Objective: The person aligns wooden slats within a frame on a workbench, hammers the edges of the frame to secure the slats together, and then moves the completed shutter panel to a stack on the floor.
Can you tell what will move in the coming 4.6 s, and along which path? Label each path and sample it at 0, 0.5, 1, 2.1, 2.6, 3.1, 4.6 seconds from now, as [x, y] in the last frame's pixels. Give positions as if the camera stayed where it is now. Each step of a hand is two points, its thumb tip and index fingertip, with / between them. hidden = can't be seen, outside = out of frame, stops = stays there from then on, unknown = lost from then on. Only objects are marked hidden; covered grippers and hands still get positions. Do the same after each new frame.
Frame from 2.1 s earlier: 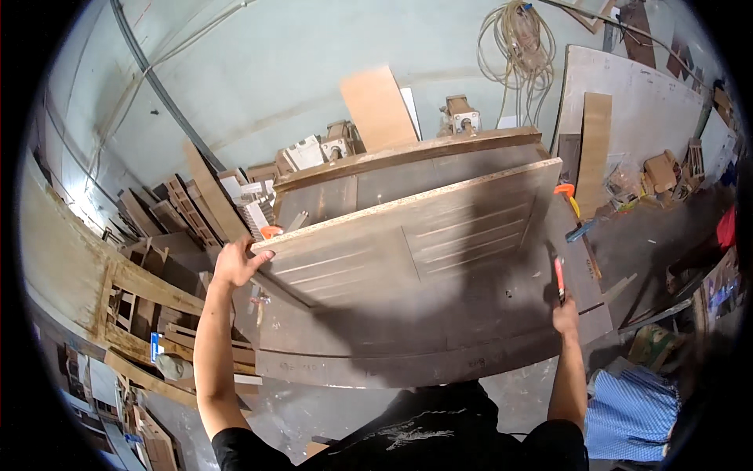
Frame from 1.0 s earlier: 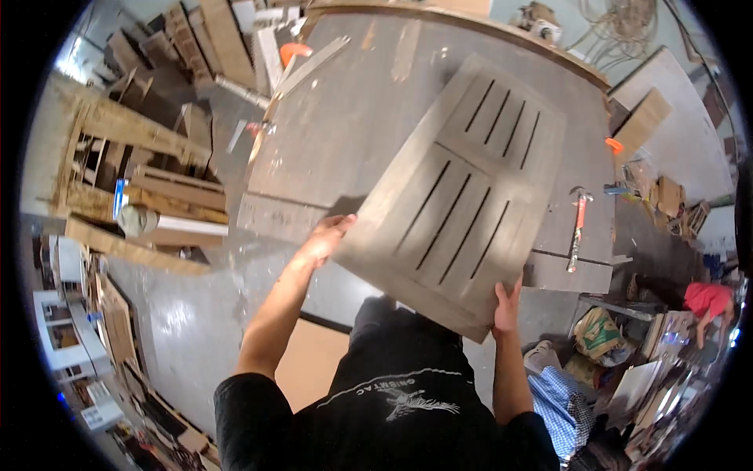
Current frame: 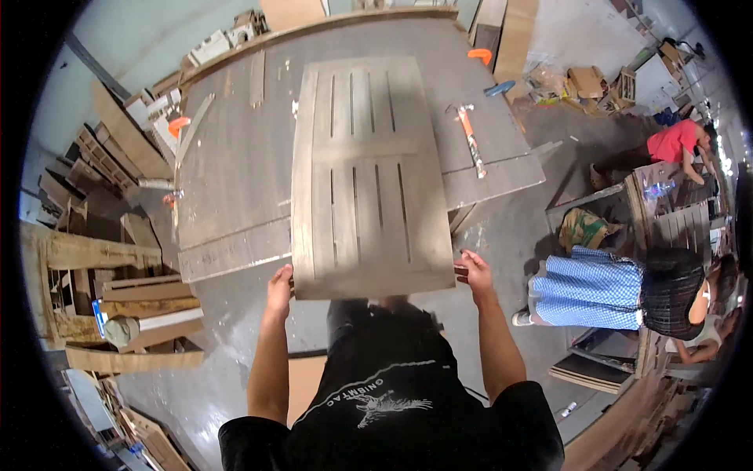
slotted wooden shutter panel: [367, 171] [360, 165] [436, 116] [414, 409] [415, 412] [423, 408] hidden
left hand: [288, 265]/[295, 269] [292, 240]/[295, 252] [295, 212]/[316, 214] [455, 383]/[452, 368] [450, 392]/[453, 377] [407, 341]/[406, 327] [472, 151]/[467, 127]
right hand: [462, 253]/[458, 251] [436, 216]/[440, 226] [458, 327]/[463, 321] [360, 415]/[355, 410] [369, 409]/[362, 404] [350, 381]/[350, 374] [512, 205]/[508, 205]

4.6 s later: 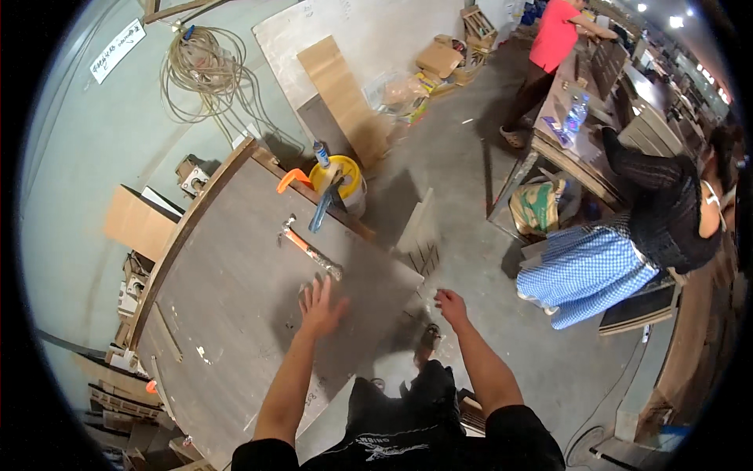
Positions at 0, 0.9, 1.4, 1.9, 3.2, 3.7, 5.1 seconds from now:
slotted wooden shutter panel: [420, 241] [445, 298] [435, 317] [447, 292] [236, 315] [243, 319] [244, 324]
left hand: [345, 305]/[328, 281] [373, 308]/[363, 296] [461, 314]/[457, 301] [341, 369]/[339, 348] [236, 394]/[219, 389] [240, 400]/[226, 393] [204, 357]/[201, 353]
right hand: [436, 292]/[435, 291] [448, 300]/[458, 290] [420, 365]/[420, 356] [452, 357]/[433, 351] [259, 318]/[256, 300] [267, 325]/[261, 312] [261, 330]/[259, 316]

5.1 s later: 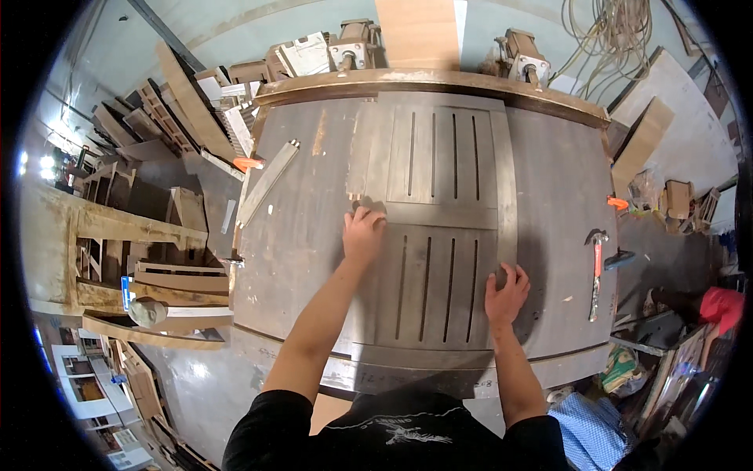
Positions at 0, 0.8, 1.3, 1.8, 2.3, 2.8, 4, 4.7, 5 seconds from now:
slotted wooden shutter panel: [438, 221] [439, 220] [439, 221] [435, 220] [440, 216] [459, 248] [378, 243] [361, 251] [347, 252]
orange-handled claw hammer: [597, 271] [597, 271] [597, 271] [597, 271] [597, 271] [597, 271] [645, 260] [398, 363] hidden
left hand: [383, 223]/[384, 215] [381, 221]/[381, 218] [375, 219]/[359, 197] [379, 215]/[360, 196] [378, 307]/[362, 287] [420, 271]/[418, 240] [346, 222]/[325, 203] [348, 230]/[315, 205] [351, 238]/[317, 211]
right hand: [494, 277]/[507, 265] [495, 277]/[507, 266] [495, 279]/[508, 267] [492, 277]/[507, 264] [495, 288]/[519, 277] [465, 365]/[468, 309] [628, 278]/[620, 271] [514, 358]/[527, 297] unknown

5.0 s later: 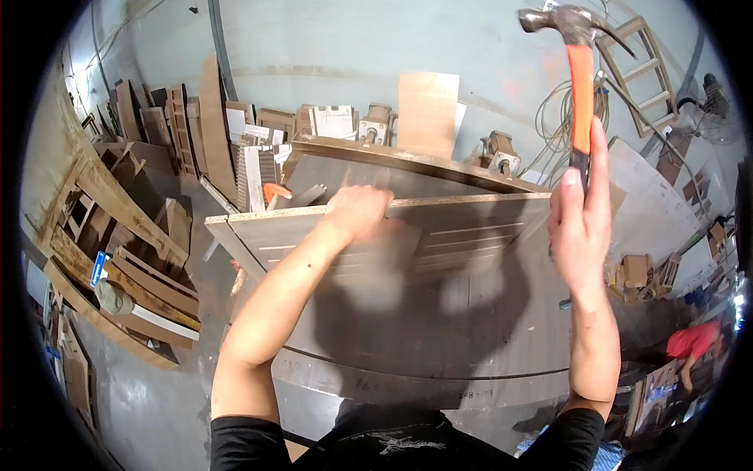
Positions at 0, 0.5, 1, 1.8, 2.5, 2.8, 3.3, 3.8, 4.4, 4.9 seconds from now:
slotted wooden shutter panel: [394, 239] [396, 241] [408, 236] [382, 274] [405, 243] [415, 257] [430, 278] [430, 270] stops
orange-handled claw hammer: [580, 100] [527, 131] [521, 226] [472, 251] [509, 336] [518, 339] stops
left hand: [403, 227]/[378, 211] [402, 227]/[380, 208] [410, 219]/[404, 196] [245, 258]/[235, 253] [271, 217]/[268, 220] [296, 235]/[293, 246] [341, 344]/[342, 352] [370, 335]/[360, 312] [375, 328]/[368, 309] [371, 337]/[361, 315]
right hand: [554, 181]/[559, 139] [520, 219]/[521, 182] [525, 277]/[531, 237] [489, 293]/[492, 255] [498, 349]/[514, 338] [427, 335]/[436, 334] [478, 330]/[488, 319] [481, 330]/[497, 318] [470, 317]/[487, 305] [470, 324]/[478, 313]

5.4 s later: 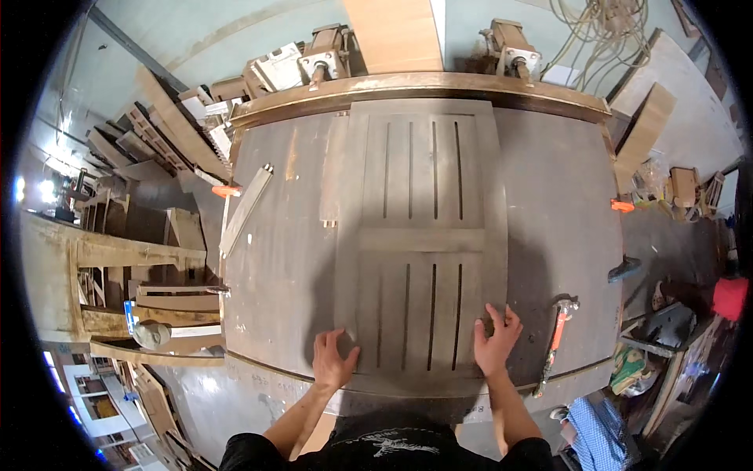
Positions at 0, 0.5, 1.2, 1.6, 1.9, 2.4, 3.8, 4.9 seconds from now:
left hand: [356, 348]/[341, 328] [360, 213]/[335, 192] [366, 210]/[339, 186] [367, 209]/[339, 184] [370, 208]/[339, 181] [372, 209]/[339, 183] [356, 355]/[340, 332] unknown
right hand: [482, 321]/[493, 304] [484, 193]/[497, 175] [490, 208]/[497, 190] [490, 213]/[497, 197] [492, 213]/[498, 197] [493, 214]/[499, 198] [486, 351]/[514, 336] unknown

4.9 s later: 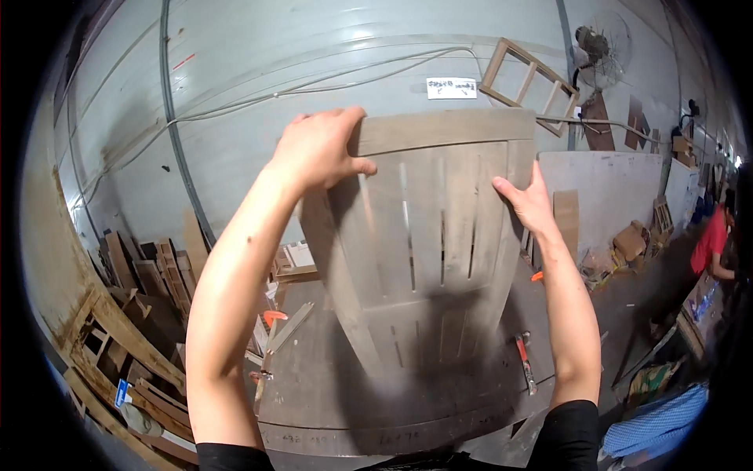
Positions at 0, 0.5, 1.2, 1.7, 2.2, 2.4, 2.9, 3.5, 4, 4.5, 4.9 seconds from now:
slotted wooden shutter panel: [421, 265] [429, 247] [420, 252] [402, 268] [391, 281] [406, 283] [415, 268] [437, 256] [422, 335] [414, 329] [415, 335]
left hand: [369, 166]/[355, 121] [378, 155]/[353, 120] [380, 150]/[343, 143] [340, 235]/[345, 231] [374, 242]/[379, 240] [363, 244]/[369, 236] [363, 246]/[368, 246] [376, 355]/[379, 360] [377, 386]/[377, 385] [389, 378]/[373, 365] [384, 385]/[371, 370]
right hand: [500, 179]/[517, 155] [495, 173]/[514, 151] [457, 73]/[481, 67] [360, 80]/[395, 76] [268, 106]/[317, 85] [268, 83]/[319, 60] [335, 69]/[363, 51] [493, 332]/[502, 325] [484, 357]/[492, 344] [464, 344]/[472, 333] [466, 353]/[470, 341]

